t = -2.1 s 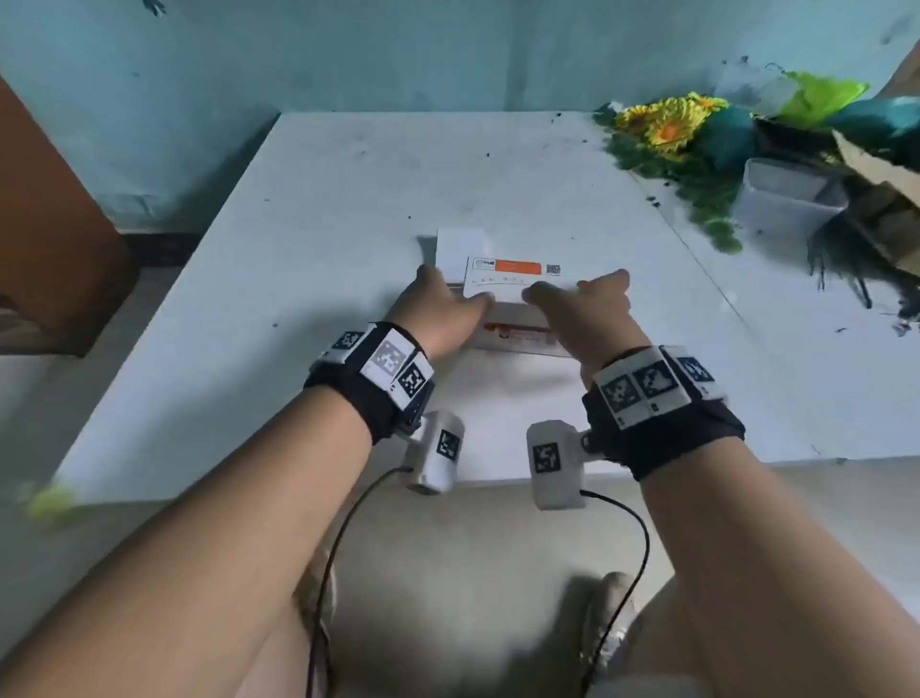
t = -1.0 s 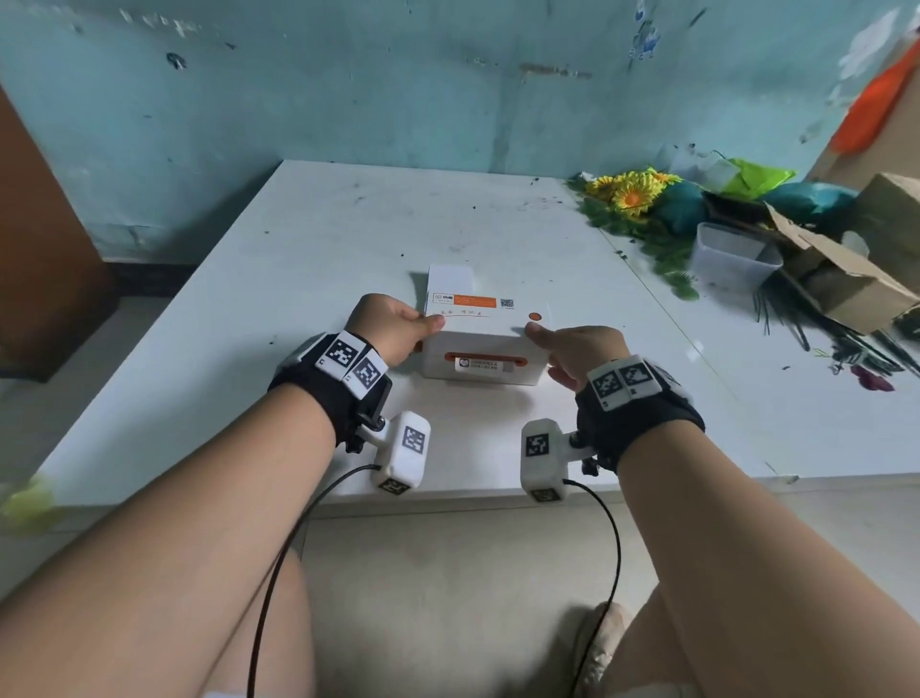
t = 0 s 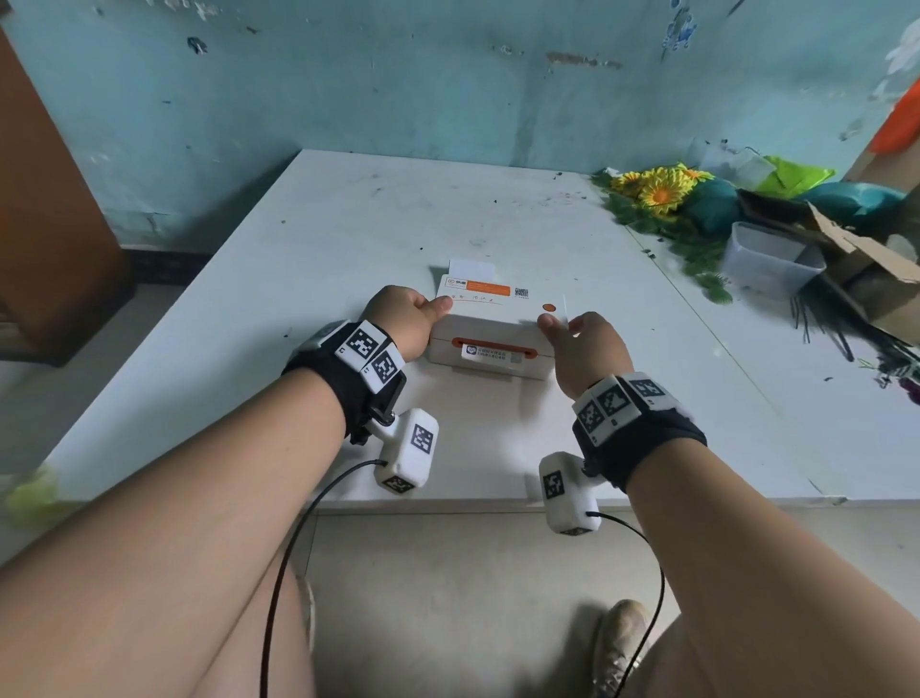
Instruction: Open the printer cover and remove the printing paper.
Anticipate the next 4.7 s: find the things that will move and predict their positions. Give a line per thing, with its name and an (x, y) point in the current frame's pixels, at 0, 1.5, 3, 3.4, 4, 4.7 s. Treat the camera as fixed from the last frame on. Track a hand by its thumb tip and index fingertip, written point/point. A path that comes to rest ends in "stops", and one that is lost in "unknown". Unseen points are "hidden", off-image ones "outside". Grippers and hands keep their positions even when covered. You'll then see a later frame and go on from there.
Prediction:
white and orange label printer: (496, 328) (479, 339) (486, 318) (476, 311) (496, 321) (497, 318)
printed paper label: (492, 354) (492, 354) (492, 354) (492, 354) (492, 354) (512, 346)
left hand: (449, 297)/(428, 325) (414, 234)/(409, 273) (440, 336)/(423, 324) (439, 337)/(421, 324) (445, 337)/(449, 323) (447, 337)/(447, 323)
right hand: (552, 310)/(567, 329) (548, 298)/(555, 311) (508, 291)/(532, 282) (492, 296)/(522, 280) (543, 322)/(529, 325) (500, 343)/(551, 324)

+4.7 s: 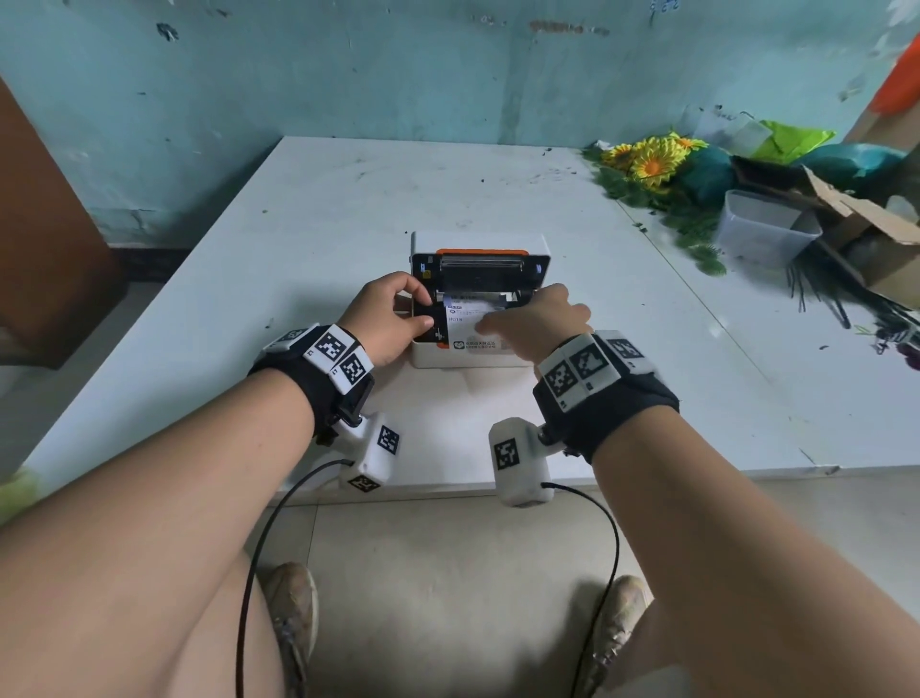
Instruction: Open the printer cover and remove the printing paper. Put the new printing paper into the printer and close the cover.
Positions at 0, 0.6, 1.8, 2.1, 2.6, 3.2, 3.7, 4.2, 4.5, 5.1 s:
white and orange label printer: (479, 299) (519, 292) (550, 292) (550, 292) (550, 292) (550, 292) (550, 292) (555, 296) (558, 291) (587, 284)
printed paper label: (473, 324) (498, 312) (541, 311) (540, 308) (550, 293) (668, 277) (659, 357) (650, 350) (645, 344) (645, 344)
left hand: (429, 321)/(428, 306) (484, 342)/(473, 306) (519, 314)/(512, 321) (519, 303)/(511, 317) (536, 289)/(525, 285) (614, 299)/(616, 291) (658, 312)/(643, 308) (506, 281)/(488, 302) (498, 263)/(502, 302) (445, 253)/(445, 262)
right hand: (482, 325)/(535, 303) (465, 357)/(481, 336) (555, 356)/(529, 325) (579, 329)/(544, 316) (564, 268)/(541, 294) (680, 299)/(669, 287) (683, 358)/(694, 370) (560, 326)/(560, 329) (520, 340)/(502, 339) (512, 297)/(512, 308)

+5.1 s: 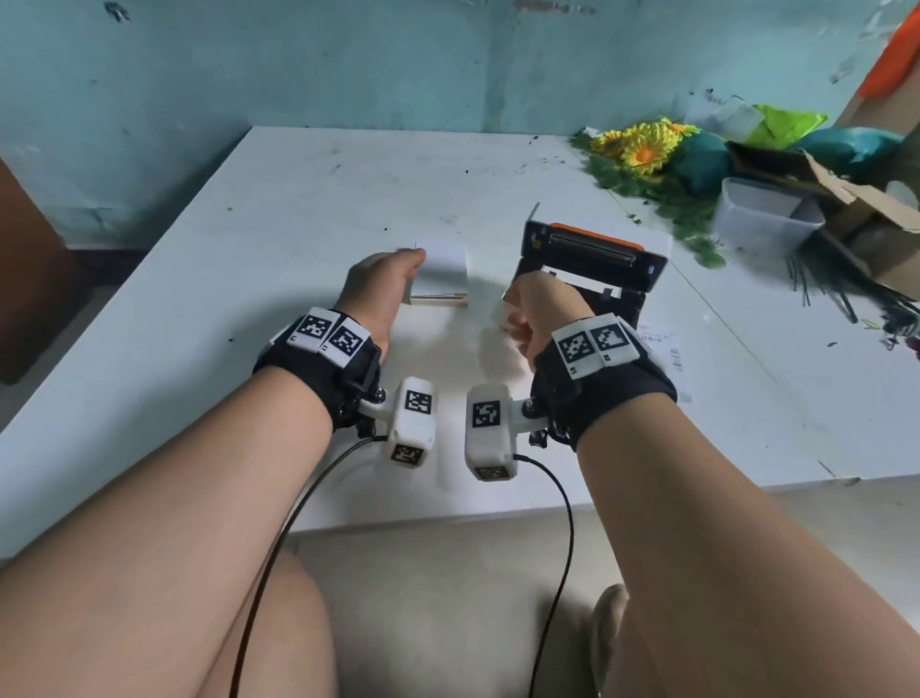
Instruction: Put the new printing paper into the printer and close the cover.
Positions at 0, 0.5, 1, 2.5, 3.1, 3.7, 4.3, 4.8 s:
stack of blank white label paper: (438, 272) (434, 272) (434, 271) (447, 264) (439, 262) (445, 253) (453, 256) (440, 260)
left hand: (428, 253)/(428, 262) (418, 262)/(422, 273) (437, 268)/(444, 282) (441, 270)/(442, 273) (414, 261)/(430, 259) (440, 254)/(438, 249) (444, 268)/(449, 265) (432, 261)/(433, 264)
right hand: (503, 299)/(504, 311) (440, 283)/(452, 290) (437, 276)/(446, 275) (484, 270)/(484, 266) (464, 250)/(459, 253) (482, 255)/(475, 253) (522, 323)/(522, 291) (525, 337)/(528, 330)

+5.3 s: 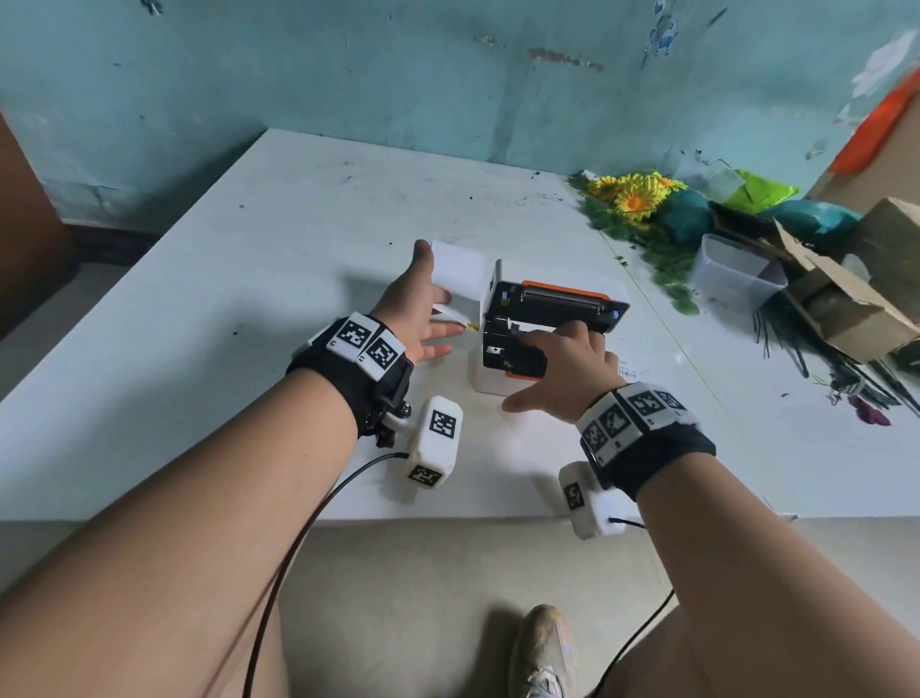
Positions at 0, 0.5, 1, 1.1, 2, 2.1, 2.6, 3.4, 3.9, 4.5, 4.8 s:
white and orange label printer: (543, 328) (534, 343) (482, 346) (480, 346) (469, 353) stops
stack of blank white label paper: (457, 279) (463, 272) (443, 264) (440, 262) (460, 344) (460, 346) (447, 266) (447, 268) (451, 269) stops
left hand: (424, 239)/(448, 298) (446, 239)/(463, 286) (468, 265)/(461, 286) (467, 273)/(456, 291) (438, 263)/(463, 304) (437, 264)/(463, 312) (415, 255)/(449, 307) (426, 283)/(446, 306) (422, 284)/(449, 300) (443, 275)/(449, 301) (441, 271)/(446, 304)
right hand: (500, 401)/(518, 329) (524, 411)/(504, 358) (488, 401)/(458, 365) (480, 395)/(473, 375) (515, 296)/(490, 309) (517, 296)/(493, 310) (510, 290)/(484, 308) (507, 285)/(493, 302) (501, 292)/(483, 308) (502, 295)/(487, 306) (503, 290)/(493, 305)

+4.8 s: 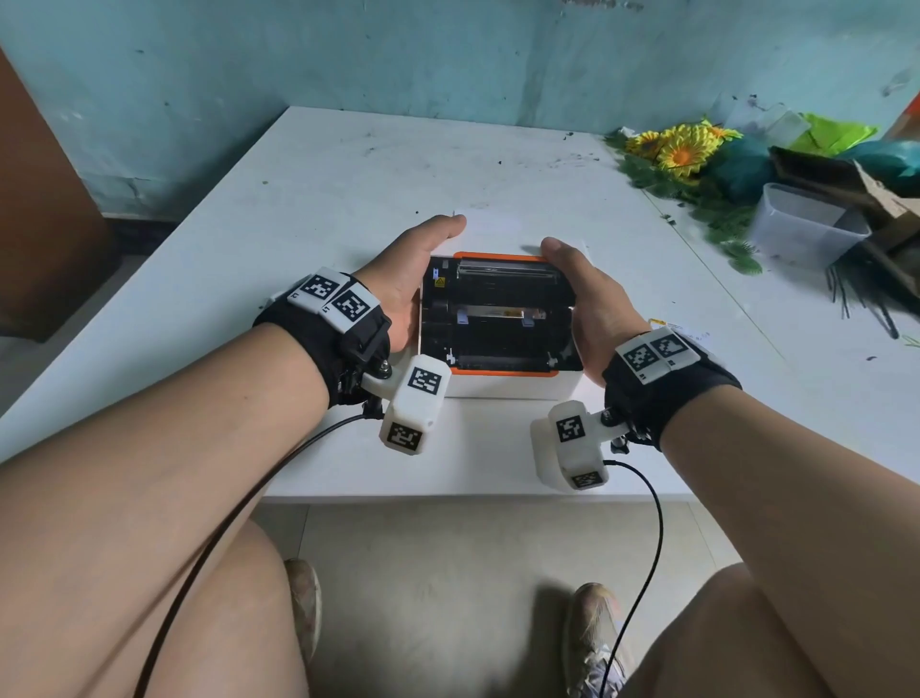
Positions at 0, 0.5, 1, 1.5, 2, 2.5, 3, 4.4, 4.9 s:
stack of blank white label paper: (490, 226) (493, 226) (495, 229) (491, 232) (491, 315) (497, 313) (496, 314) (494, 322) (494, 322)
left hand: (472, 226)/(479, 264) (474, 227)/(477, 272) (475, 227)/(478, 262) (470, 225)/(469, 256) (463, 230)/(459, 270) (451, 219)/(462, 283) (459, 214)/(473, 276) (449, 215)/(456, 272) (446, 212)/(452, 274)
right hand: (542, 243)/(530, 265) (539, 239)/(533, 270) (538, 243)/(523, 276) (540, 244)/(520, 289) stops

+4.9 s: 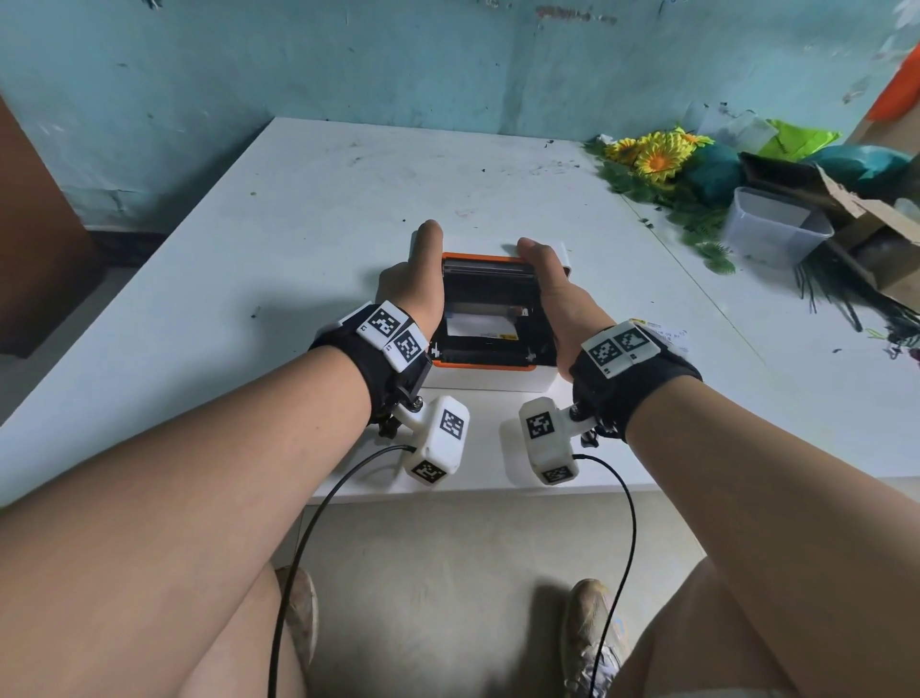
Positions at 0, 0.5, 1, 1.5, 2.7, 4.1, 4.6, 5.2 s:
stack of blank white label paper: (482, 325) (483, 330) (481, 332) (481, 333) (485, 336) (489, 348) stops

